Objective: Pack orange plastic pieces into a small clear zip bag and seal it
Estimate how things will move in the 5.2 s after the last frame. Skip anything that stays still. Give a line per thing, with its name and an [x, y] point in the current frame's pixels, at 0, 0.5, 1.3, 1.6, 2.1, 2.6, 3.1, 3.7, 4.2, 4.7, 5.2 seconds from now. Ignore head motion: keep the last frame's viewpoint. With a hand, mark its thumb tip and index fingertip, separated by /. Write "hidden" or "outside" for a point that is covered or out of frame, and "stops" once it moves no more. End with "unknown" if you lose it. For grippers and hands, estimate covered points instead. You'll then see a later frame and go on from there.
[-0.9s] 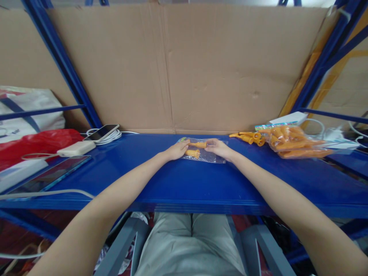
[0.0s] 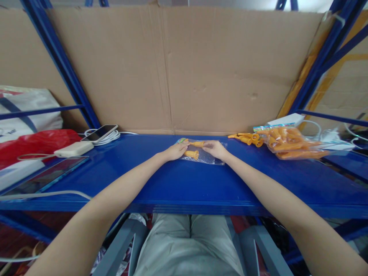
clear zip bag with colorful header: [200, 152] [199, 150] [192, 146] [192, 146] [192, 146] [193, 147] [194, 148] [193, 151] [195, 152] [193, 148] [197, 149]
orange plastic horn piece: [197, 144] [189, 145] stops
orange plastic horn piece: [240, 138] [240, 138] [239, 139] [234, 144] [230, 144] [227, 146] [215, 146] [207, 146] [203, 145] [199, 143] [199, 143]
left hand: [187, 147]/[191, 145] [184, 146]/[187, 144] [176, 144]/[180, 142] [176, 144]/[180, 142] [176, 144]/[179, 142] [175, 146]/[180, 140] [177, 146]/[181, 140] [178, 145]/[183, 145] [184, 146]/[187, 144] [181, 141]/[179, 136] [184, 141]/[184, 137]
right hand: [201, 148]/[200, 149] [225, 135]/[221, 137] [243, 141]/[247, 137] [232, 138]/[231, 143] [230, 146]/[225, 141] [235, 151]/[235, 151] [225, 148]/[223, 149] [216, 148]/[215, 148] [209, 149]/[209, 149] [207, 148]/[211, 143] [207, 145]/[210, 141]

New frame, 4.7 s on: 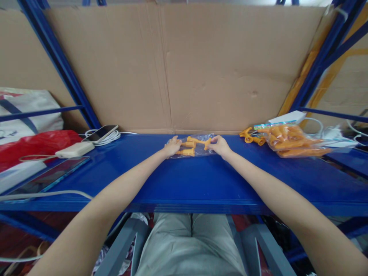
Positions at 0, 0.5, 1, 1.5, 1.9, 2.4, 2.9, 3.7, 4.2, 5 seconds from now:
left hand: [181, 140]/[179, 135] [184, 140]/[184, 136] [183, 140]/[184, 134] [187, 145]/[187, 138] [187, 144]/[186, 138] [189, 145]/[187, 147] stops
right hand: [207, 146]/[211, 141] [207, 143]/[211, 140] [203, 145]/[205, 141] [201, 148]/[204, 146] [204, 146]/[202, 145] [202, 152]/[197, 152] [206, 147]/[204, 145] [245, 138]/[247, 133] [241, 141]/[246, 136] [243, 139]/[248, 136]

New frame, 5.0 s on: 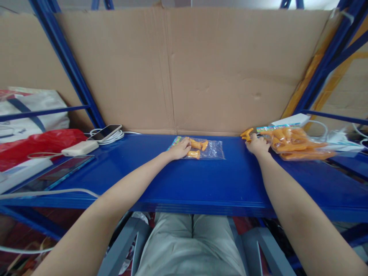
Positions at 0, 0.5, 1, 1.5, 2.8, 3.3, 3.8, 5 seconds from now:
orange plastic horn piece: [248, 136] [244, 140] [234, 143] [234, 144] [201, 150] [197, 149] hidden hidden
orange plastic horn piece: [259, 143] [259, 143] [259, 143] [259, 143] [259, 143] [259, 143] [244, 143] [216, 148]
right hand: [245, 141]/[251, 138] [240, 141]/[242, 140] [233, 142]/[230, 138] [236, 147]/[234, 143] [211, 146]/[208, 145] [222, 146]/[214, 146] [245, 134]/[244, 140] [213, 151]/[208, 149]

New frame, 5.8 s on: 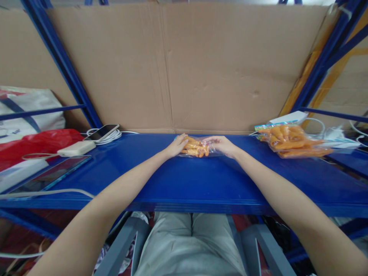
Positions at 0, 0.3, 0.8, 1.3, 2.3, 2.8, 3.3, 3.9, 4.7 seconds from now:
clear zip bag with colorful header: [197, 147] [197, 147] [197, 148] [197, 149] [196, 158] [199, 158] [197, 161] stops
left hand: [187, 139]/[189, 136] [187, 140]/[189, 137] [184, 132]/[189, 133] unknown
right hand: [207, 147]/[203, 142] [211, 147]/[210, 148] [206, 146]/[214, 147] [208, 153]/[212, 154] [217, 137]/[218, 139] [211, 142]/[213, 144] [210, 141]/[211, 140] [210, 146]/[208, 142] [213, 144]/[215, 142]

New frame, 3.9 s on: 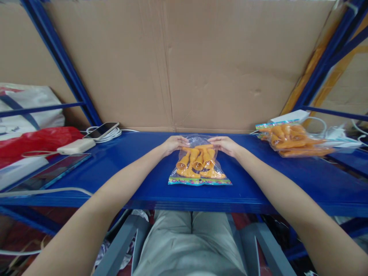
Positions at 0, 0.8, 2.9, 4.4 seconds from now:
clear zip bag with colorful header: [198, 161] [198, 160] hidden [292, 130]
left hand: [188, 146]/[187, 141] [183, 144]/[182, 140] [175, 142]/[179, 146] [177, 145]/[182, 149]

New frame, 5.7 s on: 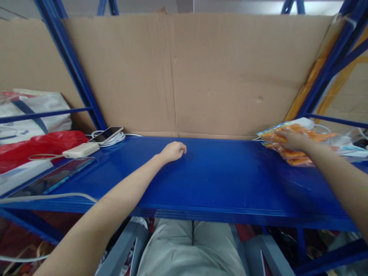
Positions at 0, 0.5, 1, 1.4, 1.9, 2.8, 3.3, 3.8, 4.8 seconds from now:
clear zip bag with colorful header: hidden [298, 139] [298, 139] [298, 138] [298, 138] [274, 144] [241, 146] [208, 149] [212, 145]
left hand: [180, 150]/[184, 154] [179, 150]/[184, 155] [172, 144]/[174, 141] [134, 143]/[124, 138] [116, 145]/[104, 143] [191, 137]/[190, 129] [196, 151]/[198, 146] [184, 147]/[190, 140] [189, 147]/[196, 146]

